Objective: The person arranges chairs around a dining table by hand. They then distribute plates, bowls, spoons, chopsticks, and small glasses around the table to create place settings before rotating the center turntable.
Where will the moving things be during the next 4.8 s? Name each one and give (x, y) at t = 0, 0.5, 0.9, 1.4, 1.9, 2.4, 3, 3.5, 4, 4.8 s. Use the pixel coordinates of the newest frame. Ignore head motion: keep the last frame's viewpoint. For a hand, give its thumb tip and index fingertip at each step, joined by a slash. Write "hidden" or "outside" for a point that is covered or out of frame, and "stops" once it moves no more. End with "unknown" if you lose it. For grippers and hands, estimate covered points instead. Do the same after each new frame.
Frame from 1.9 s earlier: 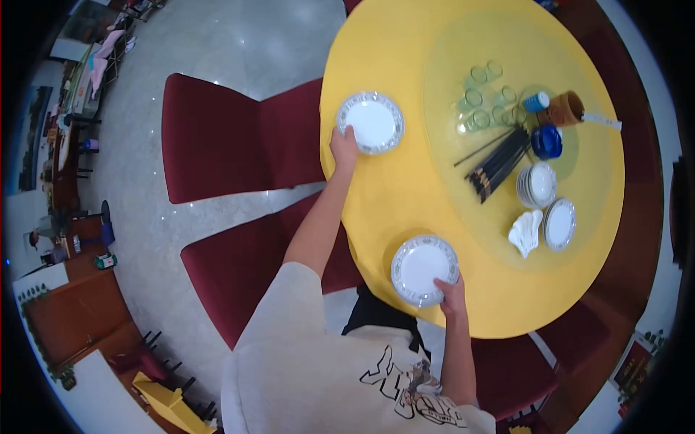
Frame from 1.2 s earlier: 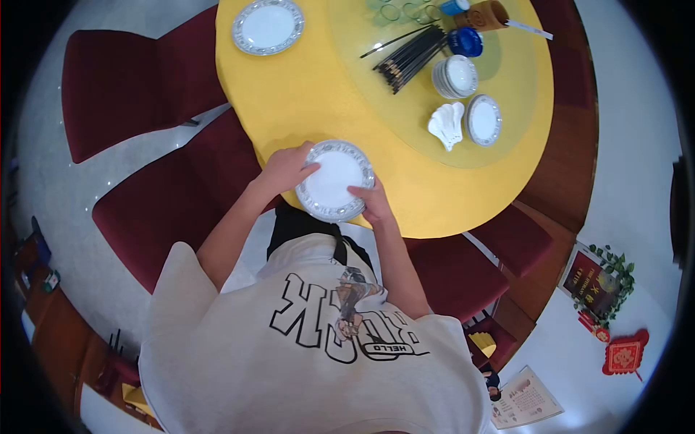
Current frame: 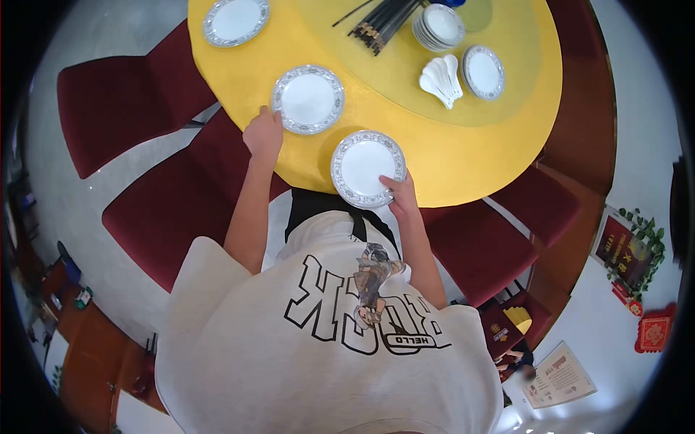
white plate with patterned rim: (368, 168) (417, 188) (455, 175) (459, 163) stops
white plate with patterned rim: hidden (418, 211) (457, 224) (473, 225) (479, 213) (517, 138) stops
left hand: (281, 113)/(272, 118) (412, 173)/(400, 167) (447, 168)/(442, 173) (450, 173)/(438, 171) (462, 190)/(456, 196) (420, 186)/(421, 194) (413, 175)/(413, 180) (344, 167)/(345, 171) (322, 156)/(325, 157) (355, 173)/(357, 173)
right hand: (380, 178)/(388, 157) (428, 204)/(429, 185) (458, 228)/(463, 215) (473, 227)/(477, 214) (488, 211)/(480, 212) (512, 146)/(507, 147) (504, 149)/(499, 147) (433, 97)/(440, 89) (473, 102)/(471, 104) (433, 32)/(441, 33)

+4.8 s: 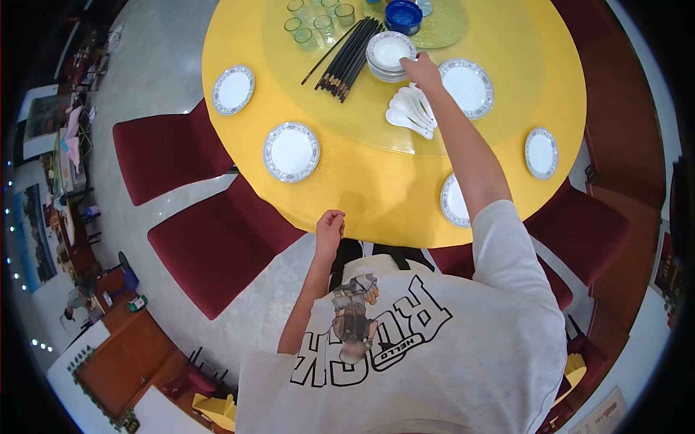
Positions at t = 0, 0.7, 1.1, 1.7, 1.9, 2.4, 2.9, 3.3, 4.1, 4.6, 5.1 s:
small white patterned bowl: (390, 51) (391, 52) (393, 50) (393, 43) (393, 36) (378, 120) (328, 186) (278, 171) (228, 93) stops
small white patterned bowl: hidden hidden hidden hidden hidden hidden hidden (284, 191) (286, 181) (287, 175) (280, 182)
left hand: (341, 215)/(343, 215) (379, 61)/(370, 64) (380, 56)/(365, 59) (386, 56)/(367, 53) (385, 48)/(365, 44) (361, 130)/(349, 121) (316, 175)/(309, 174) (274, 165)/(270, 162) (224, 103)/(222, 106) (248, 146)/(250, 151) (278, 173)/(273, 176)
right hand: (401, 61)/(417, 59) (402, 61)/(407, 54) (404, 57)/(407, 53) (405, 50)/(414, 36) (407, 44)/(417, 27) (390, 130)/(384, 105) (335, 201)/(333, 173) (292, 193)/(291, 166) unknown

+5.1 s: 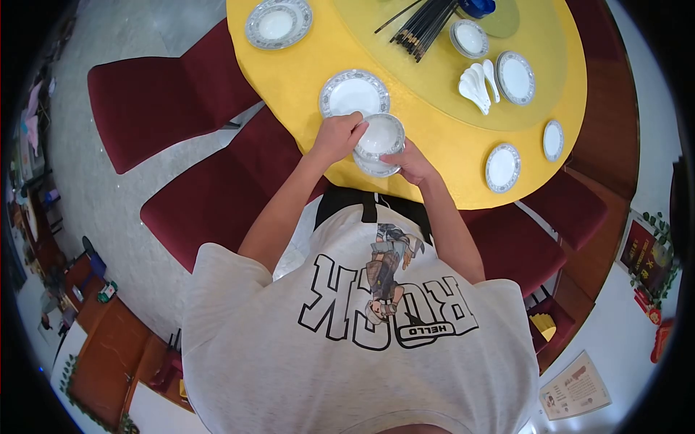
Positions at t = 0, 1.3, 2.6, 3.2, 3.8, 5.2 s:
small white patterned bowl: (379, 137) (358, 103) stops
small white patterned bowl: (376, 161) (416, 164) (502, 170) stops
small white patterned bowl: hidden hidden (528, 215) (531, 208) (561, 154) (556, 136)
left hand: (367, 126)/(355, 128) (379, 125)/(367, 130) (508, 170)/(497, 172) (526, 197)/(515, 195) (515, 182)/(512, 186) (463, 88)/(457, 66)
right hand: (382, 160)/(379, 131) (429, 181)/(427, 148) (521, 224)/(529, 202) (530, 213)/(531, 200) (554, 158)/(550, 162) (507, 135)/(505, 130)

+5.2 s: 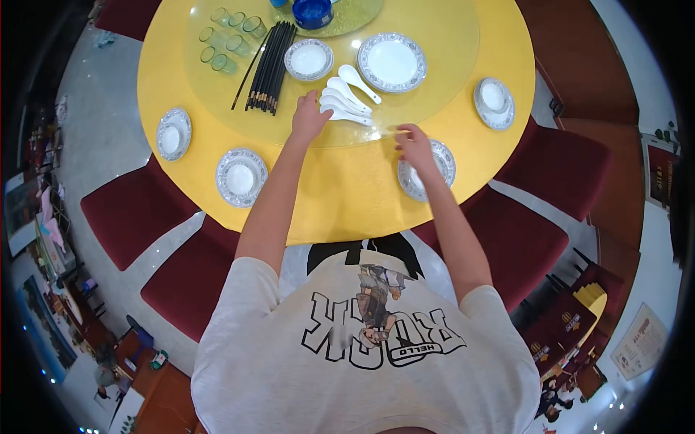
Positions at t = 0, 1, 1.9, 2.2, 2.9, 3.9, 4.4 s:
white ceramic soup spoon: (345, 113) (336, 123) (318, 204) (291, 205) (197, 172) (184, 134) (183, 127)
white ceramic soup spoon: (344, 107) (336, 124) (319, 204) (292, 206) (206, 166) (184, 132) (191, 126)
white ceramic soup spoon: (346, 102) (336, 125) (320, 205) (292, 207) (208, 166) (186, 132) (192, 126)
white ceramic soup spoon: (347, 116) (336, 127) (321, 206) (294, 207) (210, 166) (186, 133) (192, 127)
left hand: (328, 112)/(315, 92) (327, 121)/(321, 115) (314, 205)/(305, 197) (279, 201)/(272, 195) (189, 165)/(191, 164) (198, 226)/(201, 226) (202, 234)/(204, 233)
right hand: (396, 135)/(398, 129) (346, 133)/(351, 116) (325, 214)/(329, 217) (297, 211)/(305, 216) (206, 179)/(212, 179) (184, 146)/(188, 148) (189, 140)/(195, 142)

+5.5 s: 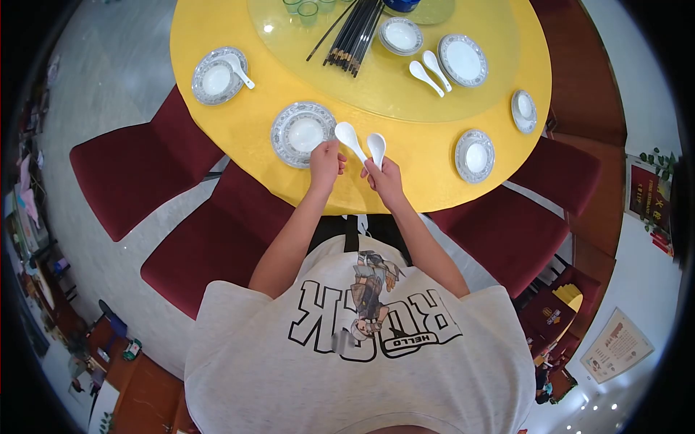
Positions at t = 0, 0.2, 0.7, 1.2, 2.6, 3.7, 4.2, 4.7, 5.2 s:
white ceramic soup spoon: (351, 140) (341, 131) (329, 134) stops
white ceramic soup spoon: (377, 149) (363, 138) (342, 139) (347, 138) (489, 165) stops
white ceramic soup spoon: (378, 150) (365, 140) (343, 141) (348, 139) (504, 178) (508, 168) (537, 126) (532, 123) (529, 127)
left hand: (336, 141)/(342, 149) (324, 150)/(332, 155) (316, 165)/(322, 168) (329, 166)/(334, 167) (467, 188)/(464, 193) (463, 168)/(464, 167) (452, 176)/(454, 177) stops
right hand: (366, 162)/(364, 165) (357, 151)/(356, 154) (339, 151)/(342, 155) (347, 147)/(347, 154) (496, 183)/(491, 188) (502, 175)/(503, 174) (535, 132)/(531, 134) (529, 129)/(529, 132) (527, 129)/(526, 131)

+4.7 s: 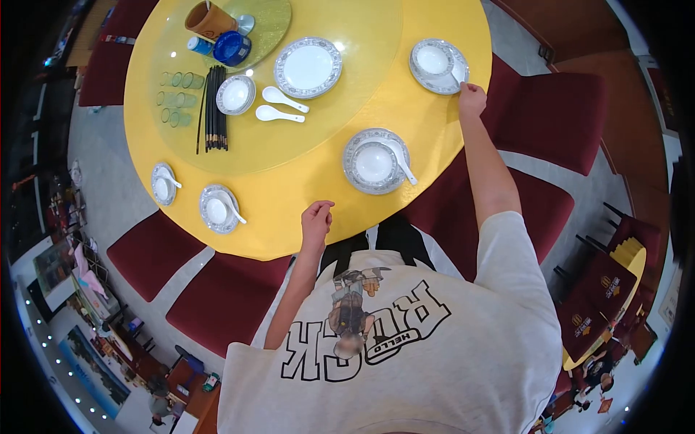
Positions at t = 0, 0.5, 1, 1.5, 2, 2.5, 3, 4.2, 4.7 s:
bunch of black chopsticks: (219, 110) (219, 110) (219, 110) (219, 110) (219, 110) (219, 110) (219, 110) (218, 107) (232, 120)
left hand: (328, 205)/(333, 205) (321, 206)/(327, 205) (303, 151)/(305, 150) (277, 84)/(274, 83) (283, 75)/(273, 76) (286, 69)/(277, 70) (288, 73)/(278, 76) (226, 136)/(210, 132) (239, 150)/(227, 153)
right hand: (461, 83)/(466, 87) (457, 84)/(462, 87) (456, 104)/(457, 105) (334, 70)/(345, 65) (338, 68)/(344, 70) (337, 64)/(344, 65) (337, 67)/(343, 67) (341, 68)/(355, 58) (295, 177)/(297, 172)

